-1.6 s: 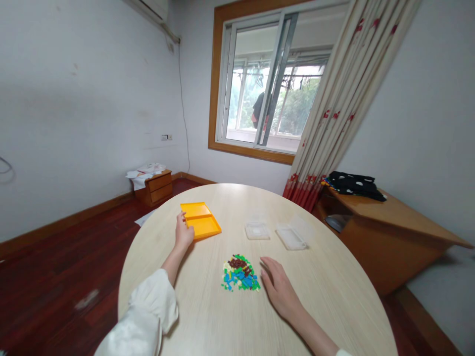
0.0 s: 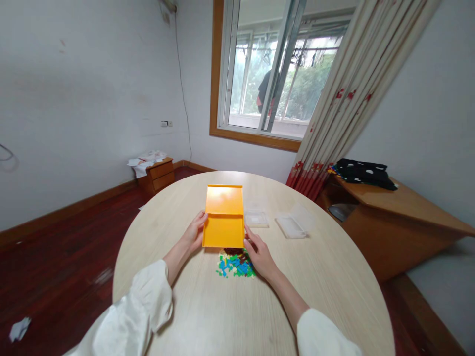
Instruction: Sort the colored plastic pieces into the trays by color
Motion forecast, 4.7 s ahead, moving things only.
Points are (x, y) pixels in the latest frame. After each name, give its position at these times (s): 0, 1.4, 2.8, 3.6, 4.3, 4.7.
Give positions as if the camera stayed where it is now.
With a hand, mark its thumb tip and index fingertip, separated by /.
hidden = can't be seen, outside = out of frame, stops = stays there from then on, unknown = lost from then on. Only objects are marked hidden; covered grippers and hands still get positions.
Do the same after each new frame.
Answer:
orange hinged plastic case: (224, 216) (207, 211) (206, 213) (207, 214) stops
left hand: (211, 215)/(211, 211) (195, 211)/(199, 208) (194, 212)/(201, 209) stops
right hand: (245, 240)/(241, 225) (250, 246)/(243, 246) (217, 278)/(213, 255) (236, 251)/(229, 244) (234, 257)/(226, 257) (234, 256)/(227, 256)

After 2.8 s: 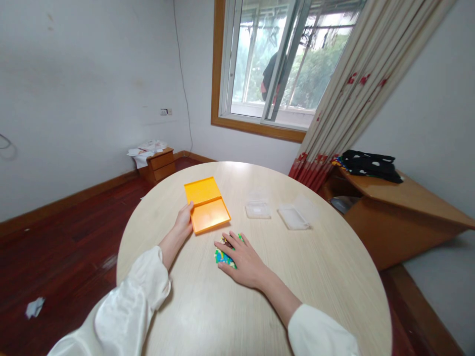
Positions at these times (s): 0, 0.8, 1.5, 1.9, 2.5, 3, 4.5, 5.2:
orange hinged plastic case: (207, 204) (208, 205) (210, 207) (210, 207) (211, 207) (211, 207) (211, 207) (216, 211)
small green plastic piece: hidden hidden hidden hidden hidden (237, 248) (246, 239) (251, 230)
left hand: (196, 202)/(202, 199) (196, 201)/(201, 200) (200, 203)/(203, 202) (199, 204)/(203, 202) (200, 203)/(203, 203) (201, 203)/(204, 203) (200, 203)/(204, 202) (207, 204)/(209, 207)
right hand: (218, 266)/(214, 245) (238, 241)/(230, 234) (235, 247)/(228, 246) (236, 246)/(229, 246) (237, 243)/(231, 244) (239, 246)/(234, 248) (243, 241)/(246, 239) (251, 230)/(247, 229)

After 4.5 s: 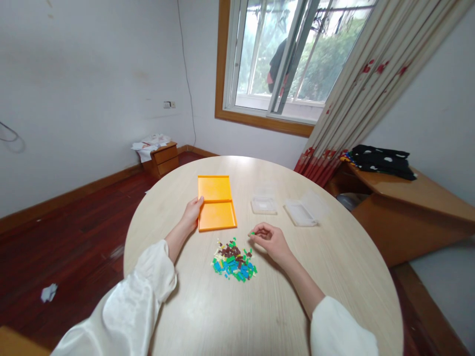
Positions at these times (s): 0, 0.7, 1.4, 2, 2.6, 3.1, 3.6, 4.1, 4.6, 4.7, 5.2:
orange hinged plastic case: (216, 202) (221, 206) stops
small green plastic piece: (252, 234) (257, 226) (255, 227) (254, 226) (241, 227) (222, 215) hidden hidden hidden hidden hidden
small green plastic piece: hidden hidden hidden hidden hidden (250, 253) (249, 234) (243, 218) (235, 219) stops
small green plastic piece: hidden hidden hidden hidden hidden (234, 239) (234, 239) (233, 238) (223, 215) hidden hidden
left hand: (205, 198)/(209, 197) (212, 198)/(214, 202) (213, 202)/(211, 195) (221, 206)/(225, 201) (239, 228)/(241, 228) (223, 218)/(225, 215) (234, 238)/(239, 241) (234, 237)/(236, 240) (222, 216)/(225, 216) (223, 216)/(226, 214) (226, 216)/(228, 218)
right hand: (249, 237)/(252, 235) (258, 225)/(253, 224) (254, 227)/(251, 224) (253, 227)/(253, 220) (249, 233)/(247, 224) (252, 252)/(247, 255) (251, 233)/(248, 234) (246, 219)/(241, 216) (244, 245)/(245, 248) (245, 251)/(245, 251) (245, 248)/(242, 253)

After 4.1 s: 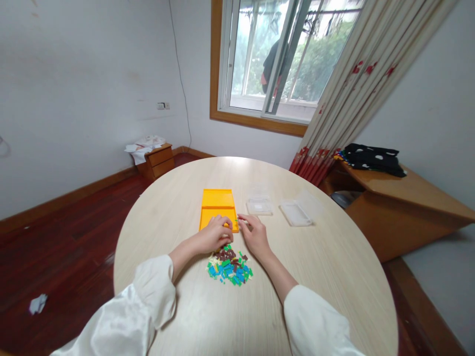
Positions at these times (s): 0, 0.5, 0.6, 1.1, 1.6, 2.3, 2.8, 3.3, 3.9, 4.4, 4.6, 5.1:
small green plastic piece: (229, 240) (218, 217) hidden hidden hidden hidden hidden hidden hidden hidden hidden hidden
small green plastic piece: hidden hidden hidden hidden (239, 251) (239, 246) (240, 221) (238, 218) (230, 224) (230, 224) (230, 224) hidden
small green plastic piece: hidden hidden hidden (228, 246) (228, 246) (228, 246) (229, 246) (228, 246) (220, 219) hidden hidden hidden
left hand: (229, 239)/(231, 242) (217, 218)/(220, 217) (218, 218)/(221, 216) (221, 218)/(223, 220) (224, 221)/(224, 224) (230, 234)/(230, 237) (227, 245)/(230, 249) (227, 247)/(229, 252) (220, 217)/(223, 218) (216, 216)/(219, 216) (224, 226)/(225, 228) (222, 246)/(224, 247)
right hand: (241, 221)/(236, 218) (240, 247)/(240, 250) (240, 253)/(240, 253) (241, 250)/(238, 255) (243, 250)/(237, 255) (243, 245)/(239, 249) (242, 222)/(239, 223) (239, 220)/(234, 213) (234, 229)/(230, 230) (231, 248)/(229, 248) stops

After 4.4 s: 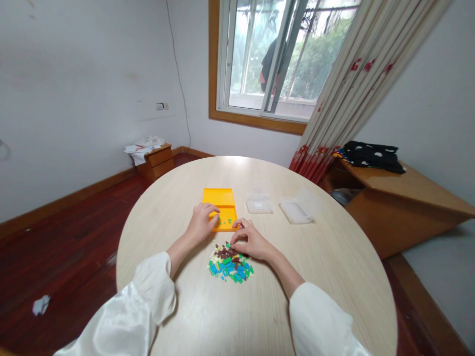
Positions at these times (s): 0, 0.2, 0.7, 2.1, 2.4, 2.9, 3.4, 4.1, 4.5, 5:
small green plastic piece: hidden hidden hidden (241, 255) (241, 255) (240, 253) (222, 216) stops
left hand: (217, 215)/(220, 215) (225, 225)/(226, 227) (223, 244)/(225, 246) (222, 220)/(224, 211) (235, 238)/(234, 238) (238, 256)/(239, 256) (222, 218)/(221, 218) (212, 212)/(212, 209) stops
right hand: (231, 247)/(230, 246) (230, 244)/(229, 245) (232, 243)/(230, 245) (237, 222)/(234, 213) (238, 222)/(234, 215) (238, 220)/(234, 216) (237, 224)/(234, 224) (216, 273)/(210, 271) (219, 270)/(211, 270) (211, 283)/(212, 270)

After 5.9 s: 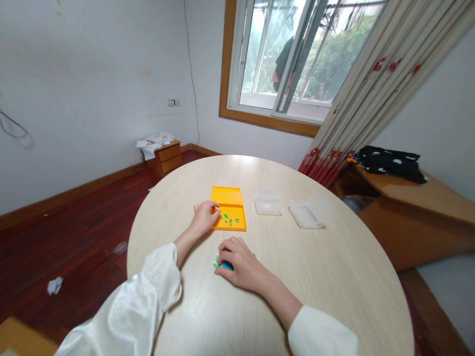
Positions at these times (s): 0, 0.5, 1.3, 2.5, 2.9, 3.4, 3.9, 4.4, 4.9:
long green plastic piece: hidden hidden hidden hidden hidden (235, 258) (236, 256) (246, 223) (242, 220)
left hand: (218, 210)/(220, 208) (218, 210)/(220, 208) (220, 235)/(215, 238) (214, 260)/(221, 266) (228, 233)/(229, 233) (226, 212)/(224, 197) (231, 226)/(228, 227) (233, 257)/(236, 261) (231, 258)/(235, 262)
right hand: (215, 270)/(218, 268) (215, 265)/(217, 267) (244, 221)/(241, 222) (241, 228)/(237, 228) (244, 258)/(237, 259) (241, 263)/(232, 260) (240, 254)/(239, 257) (249, 226)/(246, 228) (244, 223)/(240, 216)

